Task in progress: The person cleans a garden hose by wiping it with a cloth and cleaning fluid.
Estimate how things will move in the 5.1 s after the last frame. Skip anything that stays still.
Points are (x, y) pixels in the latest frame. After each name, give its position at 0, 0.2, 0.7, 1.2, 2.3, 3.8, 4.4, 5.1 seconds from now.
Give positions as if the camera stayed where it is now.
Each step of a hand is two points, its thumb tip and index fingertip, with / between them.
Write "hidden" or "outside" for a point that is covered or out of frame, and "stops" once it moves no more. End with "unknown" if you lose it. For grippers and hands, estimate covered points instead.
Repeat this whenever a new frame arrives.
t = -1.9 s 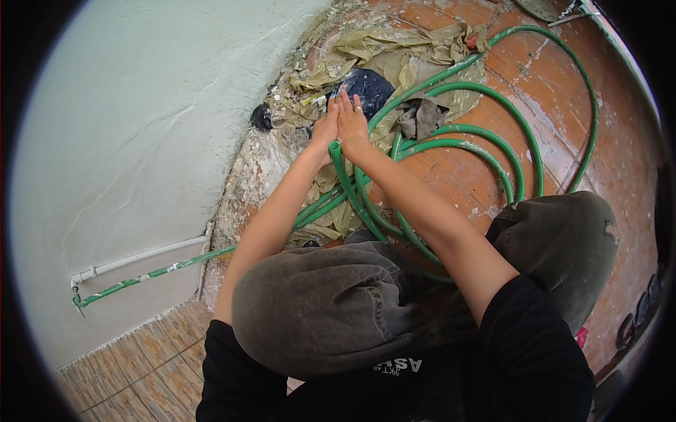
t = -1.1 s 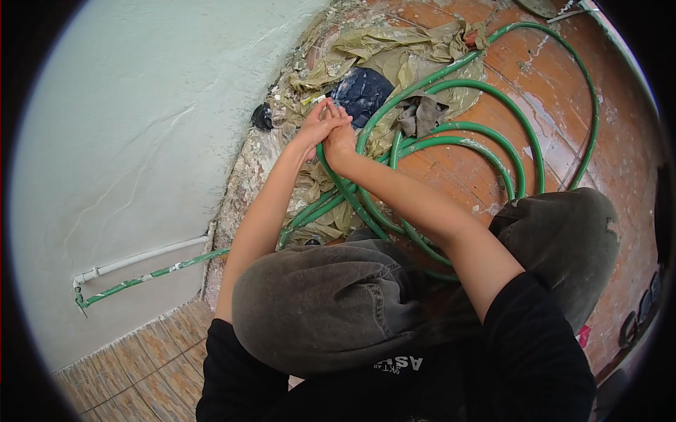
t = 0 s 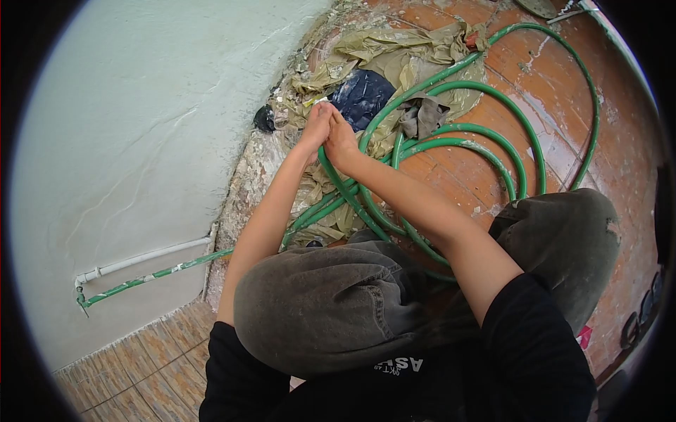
left hand: (337, 105)/(327, 103) (346, 115)/(331, 107) (355, 123)/(333, 104) (315, 114)/(329, 119) (494, 165)/(496, 156) (510, 214)/(511, 213) (475, 170)/(482, 166) (347, 95)/(324, 78)
right hand: (329, 141)/(318, 121) (326, 140)/(319, 118) (326, 139)/(319, 112) (333, 119)/(329, 121) (530, 160)/(539, 153) (511, 205)/(516, 197) (497, 198)/(516, 191) (479, 174)/(512, 180)

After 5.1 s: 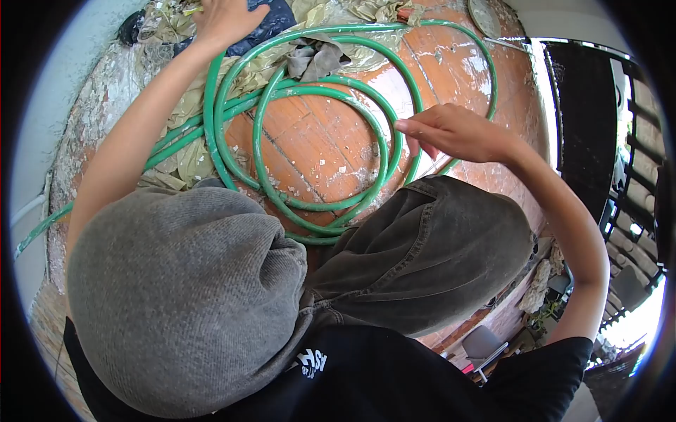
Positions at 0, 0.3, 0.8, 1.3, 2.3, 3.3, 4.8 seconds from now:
green garden hose: (269, 93) (268, 94) (268, 93) (261, 111) (259, 116) (258, 118) (255, 142)
left hand: (251, 6)/outside (239, 30)/(211, 8) (248, 40)/(217, 19) (299, 81)/(297, 61) (316, 78)/(316, 60) (317, 78)/(317, 59) (346, 98)/(346, 84)
right hand: (398, 139)/(423, 154) (421, 186)/(420, 179) (399, 150)/(421, 161) (301, 41)/(297, 54) (413, 171)/(416, 169) (424, 164)/(427, 166) (404, 125)/(397, 107)

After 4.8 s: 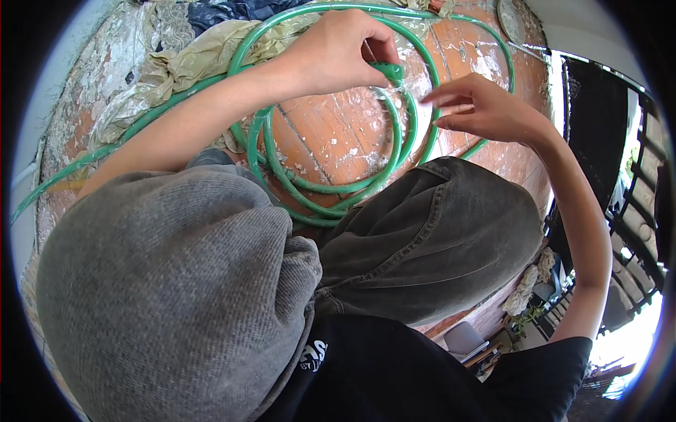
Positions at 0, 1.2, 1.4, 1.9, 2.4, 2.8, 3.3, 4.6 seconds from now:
green garden hose: (266, 114) (266, 115) (266, 115) (266, 119) (266, 121) (269, 118) (270, 116) (291, 67)
left hand: (383, 80)/(385, 65) (380, 75)/(384, 59) (385, 72)/(379, 56) (381, 86)/(385, 71) (388, 84)/(390, 70) (386, 82)/(388, 67) (386, 81)/(388, 68) (443, 185)/(428, 177)
right hand: (437, 117)/(430, 97) (447, 157)/(449, 161) (449, 155)/(448, 159) (441, 140)/(435, 142) (435, 96)/(430, 74) (442, 162)/(451, 160) (452, 160)/(450, 164) (475, 158)/(475, 156)

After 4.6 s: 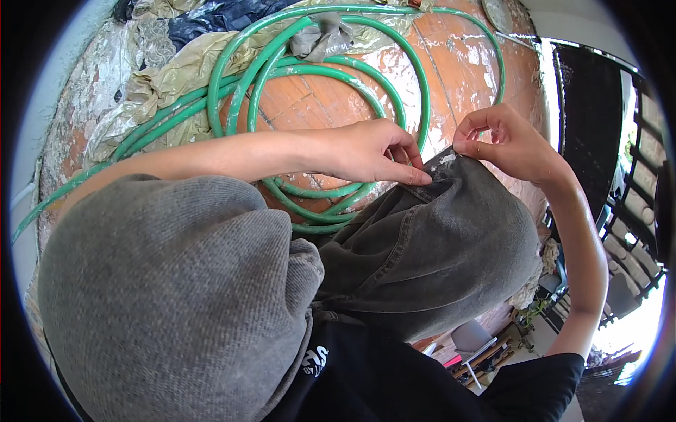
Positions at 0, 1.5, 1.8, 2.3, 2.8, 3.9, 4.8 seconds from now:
green garden hose: (268, 74) (268, 74) (268, 74) (270, 69) (260, 116) (252, 103) (257, 96)
left hand: (426, 183)/(412, 175) (412, 173)/(412, 166) (413, 175)/(413, 172) (285, 39)/(282, 22) (348, 69)/(353, 50) (320, 51)/(319, 34) (316, 51)/(317, 32)
right hand: (460, 152)/(461, 149) (439, 170)/(438, 173) (434, 173)/(434, 175) (439, 185)/(450, 192) (402, 41)/(387, 47) (439, 172)/(447, 172) (430, 157)/(448, 174)

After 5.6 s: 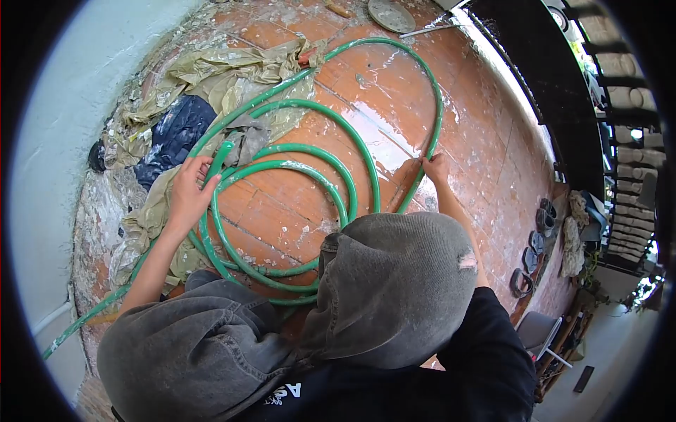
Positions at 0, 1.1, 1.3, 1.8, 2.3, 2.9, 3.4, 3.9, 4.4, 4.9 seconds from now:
green garden hose: (220, 186) (212, 221) (212, 234) (204, 228) (206, 222) (209, 195) stops
left hand: (216, 178)/(211, 162) (232, 175)/(225, 159) (243, 171)/(239, 153) (227, 168)/(222, 151) (225, 168)/(222, 151) (296, 204)/(305, 192) (325, 216)/(323, 223) (326, 234)/(333, 226) (322, 243)/(326, 233) (324, 248)/(321, 237)
right hand: (422, 157)/(431, 160) (378, 123)/(385, 128) (285, 128)/(282, 132) (322, 168)/(328, 162) (333, 215)/(347, 208) (326, 216)/(335, 212) (326, 215)/(331, 211) (327, 214)/(333, 206) (339, 233)/(346, 217) (323, 234)/(339, 225)

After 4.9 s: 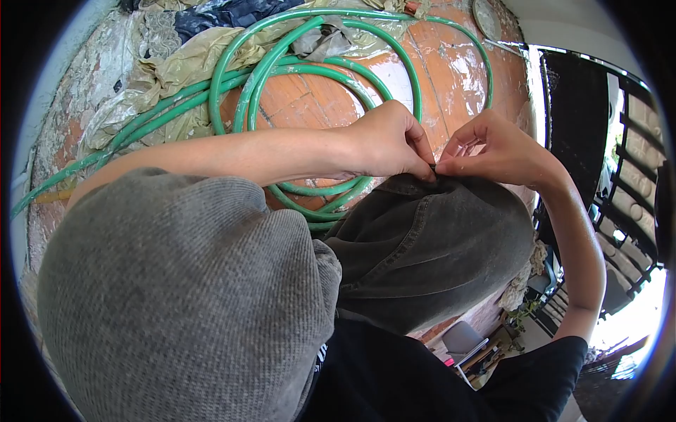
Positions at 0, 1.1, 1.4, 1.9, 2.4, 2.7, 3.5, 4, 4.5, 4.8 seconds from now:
left hand: (429, 179)/(424, 169) (426, 178)/(417, 166) (424, 178)/(416, 167) (420, 168)/(425, 161) (418, 161)/(421, 152) (422, 164)/(416, 155) (426, 175)/(418, 166) (426, 175)/(417, 168) (424, 174)/(416, 168) (413, 127)/(408, 125)
right hand: (448, 168)/(449, 166) (443, 160)/(444, 167) (444, 163)/(443, 169) (445, 160)/(443, 162) (451, 157)/(445, 158) (452, 162)/(449, 163) (448, 162)/(446, 162) (444, 159)/(444, 164) (454, 160)/(441, 160) (460, 103)/(446, 108)

